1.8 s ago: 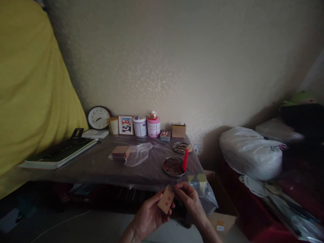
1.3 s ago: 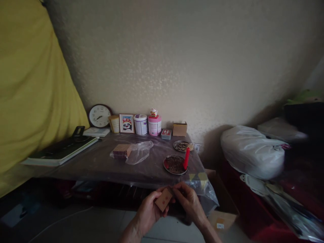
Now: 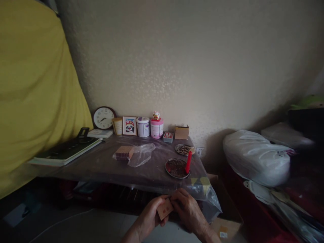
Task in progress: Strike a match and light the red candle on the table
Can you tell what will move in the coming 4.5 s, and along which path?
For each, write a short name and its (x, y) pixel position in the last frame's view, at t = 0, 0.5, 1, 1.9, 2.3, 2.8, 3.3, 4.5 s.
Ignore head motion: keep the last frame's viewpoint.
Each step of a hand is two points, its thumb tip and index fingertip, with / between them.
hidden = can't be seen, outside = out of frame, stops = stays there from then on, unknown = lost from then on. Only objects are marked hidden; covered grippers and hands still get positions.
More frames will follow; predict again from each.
small brown matchbox: (165, 209) (164, 210) (164, 211) (164, 210) (162, 202) (162, 196) (160, 197) (163, 196)
wooden matchstick: hidden hidden hidden (171, 203) (175, 190) (161, 203) (164, 199) hidden
left hand: (165, 198)/(172, 200) (165, 198)/(172, 199) (165, 199)/(172, 200) (165, 198)/(171, 198) (161, 192)/(167, 187) (158, 189)/(164, 183) (156, 187)/(163, 182) unknown
right hand: (174, 200)/(172, 204) (175, 202)/(171, 206) (175, 202)/(171, 208) (178, 203)/(176, 207) (179, 192)/(176, 193) (164, 206)/(163, 205) (166, 203)/(164, 199) (167, 205)/(163, 204)

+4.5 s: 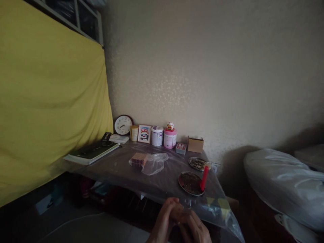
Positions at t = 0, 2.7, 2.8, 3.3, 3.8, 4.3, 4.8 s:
small brown matchbox: (177, 212) (181, 206) (182, 207) (183, 206) (182, 205) (185, 201) (189, 210)
wooden matchstick: hidden (192, 207) (193, 207) (191, 206) (193, 204) (196, 200) (196, 208)
right hand: (181, 223)/(177, 221) (195, 214)/(192, 208) (196, 213)/(193, 207) (195, 211)/(193, 208) (198, 207)/(196, 206) (202, 203)/(199, 203) (203, 216)/(199, 209)

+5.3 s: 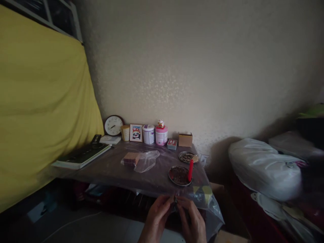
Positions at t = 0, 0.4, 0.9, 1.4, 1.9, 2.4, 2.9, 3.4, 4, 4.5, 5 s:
small brown matchbox: (171, 200) (170, 201) (172, 198) (171, 201) (170, 202) (170, 201) (172, 199) (169, 200) (169, 198) (162, 196) (156, 189)
wooden matchstick: (176, 198) (176, 198) (178, 196) (181, 197) (177, 200) (177, 197) (185, 195) (182, 196) (186, 192) (186, 190) (190, 182)
left hand: (170, 202)/(174, 198) (167, 202)/(170, 198) (167, 200)/(170, 195) (168, 202)/(171, 196) (168, 202)/(170, 196) (167, 201)/(169, 196) (167, 199)/(169, 194) (166, 200)/(168, 195) (166, 200)/(168, 195) (160, 198)/(158, 194) (153, 190)/(153, 187)
right hand: (180, 209)/(176, 204) (181, 208)/(177, 204) (184, 202)/(180, 203) (187, 201)/(185, 199) (182, 207)/(178, 201) (183, 207)/(179, 202) (188, 198)/(184, 197) (188, 200)/(185, 196) (189, 198)/(186, 194) (193, 194)/(190, 190) unknown

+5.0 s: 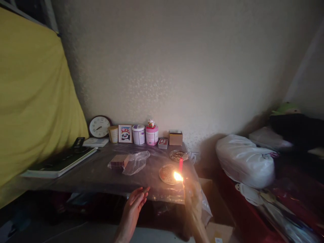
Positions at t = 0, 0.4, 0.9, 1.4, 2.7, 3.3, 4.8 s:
wooden matchstick: (180, 179) (183, 173) (185, 167) (186, 161) (191, 157) stops

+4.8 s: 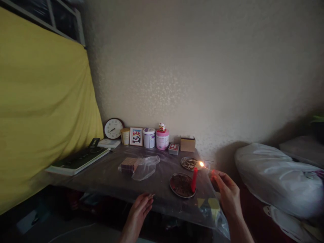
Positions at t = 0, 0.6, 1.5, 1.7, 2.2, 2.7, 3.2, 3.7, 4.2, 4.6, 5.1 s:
wooden matchstick: (206, 168) (204, 167) (203, 168) (202, 168) stops
right hand: (213, 174)/(213, 174) (210, 173)/(209, 173) (208, 172)/(207, 173) (208, 172)/(207, 173) (206, 170)/(205, 171) (206, 170)/(205, 172) (206, 171)/(204, 172) stops

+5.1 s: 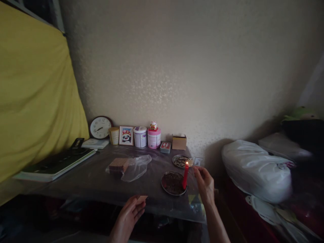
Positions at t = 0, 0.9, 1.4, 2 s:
wooden matchstick: (191, 165) (192, 165) (210, 164) (206, 170)
right hand: (195, 168)/(193, 169) (196, 168)/(195, 169) (214, 167)/(211, 172) (212, 172)/(211, 174)

